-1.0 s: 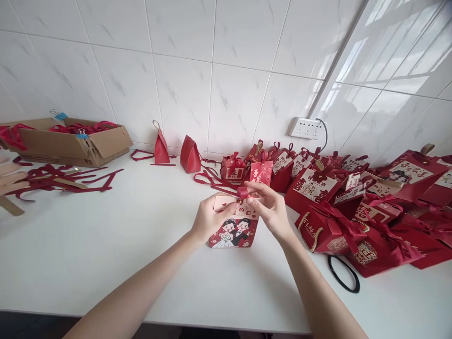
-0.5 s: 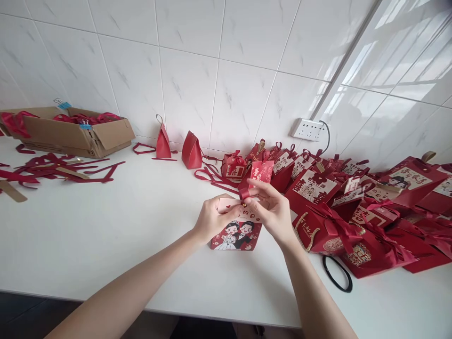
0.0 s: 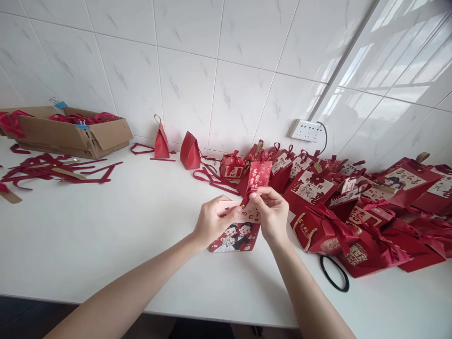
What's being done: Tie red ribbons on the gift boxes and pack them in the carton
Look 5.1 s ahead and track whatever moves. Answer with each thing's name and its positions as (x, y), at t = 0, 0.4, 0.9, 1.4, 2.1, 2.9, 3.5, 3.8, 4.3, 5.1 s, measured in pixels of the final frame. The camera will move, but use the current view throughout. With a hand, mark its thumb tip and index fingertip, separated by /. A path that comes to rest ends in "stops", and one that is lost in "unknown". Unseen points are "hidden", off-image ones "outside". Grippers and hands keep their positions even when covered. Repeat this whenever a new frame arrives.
red gift box with bride and groom print: (236, 231) (230, 215) (230, 225) (225, 226) (224, 226) (225, 230) (225, 230) (227, 232) (227, 231) (251, 248)
left hand: (240, 207)/(236, 213) (228, 206)/(238, 191) (231, 197)/(229, 190) (231, 196)/(229, 198) (231, 193)/(230, 198) (232, 198)/(230, 203) (234, 199)/(233, 201) (238, 204)/(233, 204) (237, 206)/(225, 210) (263, 207)/(258, 212)
right hand: (250, 192)/(252, 195) (224, 208)/(235, 190) (242, 200)/(241, 203) (237, 204)/(235, 199) (240, 205)/(231, 198) (237, 201)/(237, 203) (237, 203)/(236, 202) (237, 200)/(235, 197) (241, 197)/(239, 201) (265, 212)/(258, 211)

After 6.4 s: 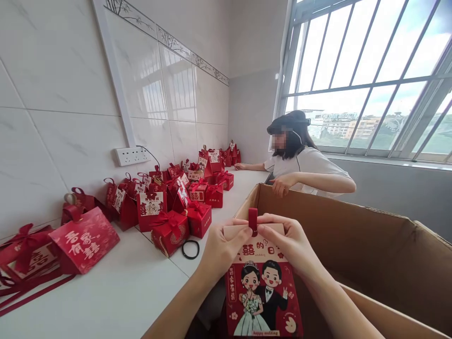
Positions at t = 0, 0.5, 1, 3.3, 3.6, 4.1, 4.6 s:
red gift box with bride and groom print: (261, 287) (299, 296) (270, 180) hidden (264, 238) stops
left hand: (256, 230)/(253, 223) (296, 297)/(299, 299) (269, 166)/(272, 166) (274, 241)/(272, 248) stops
right hand: (256, 226)/(250, 222) (310, 284)/(309, 290) (324, 191)/(321, 186) unknown

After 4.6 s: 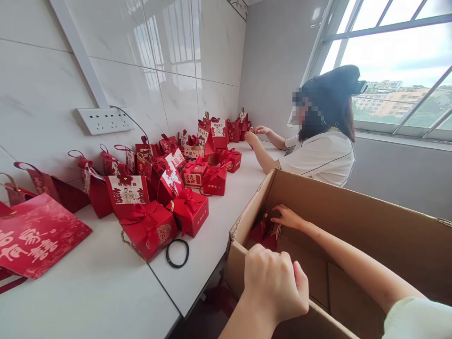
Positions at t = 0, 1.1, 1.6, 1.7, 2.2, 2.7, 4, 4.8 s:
red gift box with bride and groom print: (271, 235) (272, 235) (272, 237) (272, 239) (275, 254) hidden hidden hidden
left hand: (294, 268)/(289, 274) (294, 267)/(288, 274) (293, 268)/(286, 272) (295, 269)/(286, 272) (280, 305)/(282, 289) outside unknown
right hand: (272, 219)/(271, 212) (282, 225)/(279, 219) (279, 226)/(278, 224) (278, 224)/(277, 223) (268, 191)/(275, 187) unknown

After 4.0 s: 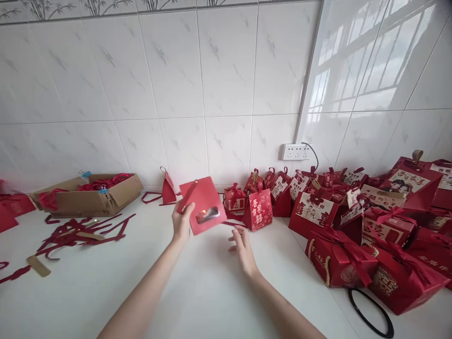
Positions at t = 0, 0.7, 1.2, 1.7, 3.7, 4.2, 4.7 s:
red window gift box with red strap: (203, 204) (195, 254) (199, 315) (175, 293) hidden hidden (29, 240)
left hand: (191, 201)/(189, 200) (172, 232)/(174, 230) (162, 315)/(177, 259) (161, 255)/(165, 248) unknown
right hand: (234, 230)/(230, 231) (219, 250)/(220, 255) (214, 269)/(213, 274) (199, 283)/(197, 294) (199, 278)/(197, 285) (200, 278)/(198, 284) (198, 275)/(197, 283)

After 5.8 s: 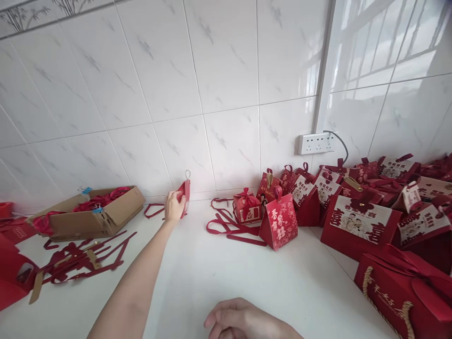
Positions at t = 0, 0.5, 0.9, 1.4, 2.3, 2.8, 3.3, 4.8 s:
red window gift box with gold strap: (183, 199) (280, 327) outside outside outside outside outside outside
left hand: (183, 196)/(183, 193) (239, 257)/(225, 240) (259, 291)/(252, 265) (276, 253)/(270, 256) (264, 260)/(269, 259) (264, 257)/(266, 263) (270, 270)/(269, 263) (270, 271)/(277, 268)
right hand: (215, 318)/(206, 327) (305, 241)/(299, 244) (274, 247)/(269, 248) (280, 259)/(277, 264) (281, 278)/(269, 274) (283, 273)/(275, 276) (286, 274)/(277, 270) (282, 271)/(279, 270)

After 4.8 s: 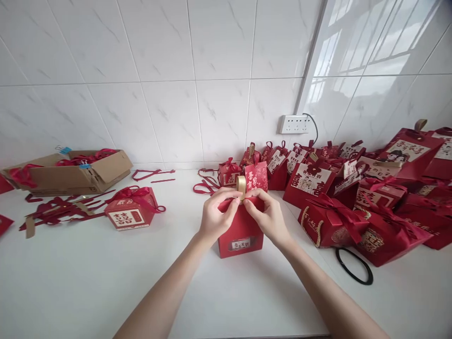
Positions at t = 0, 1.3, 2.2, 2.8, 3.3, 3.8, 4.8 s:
red window gift box with gold strap: (239, 228) (241, 221) (254, 216) (244, 207) (249, 199) (245, 189) (241, 224)
left hand: (238, 198)/(243, 197) (235, 197)/(235, 190) (233, 195)/(238, 193) (216, 184)/(220, 194) (221, 190)/(223, 195) (223, 188)/(230, 184) (239, 198)/(238, 199)
right hand: (246, 199)/(244, 201) (246, 202)/(254, 184) (266, 191)/(261, 191) (259, 191)/(246, 199) (256, 192)/(250, 200) (245, 210)/(259, 189) (249, 206)/(251, 197)

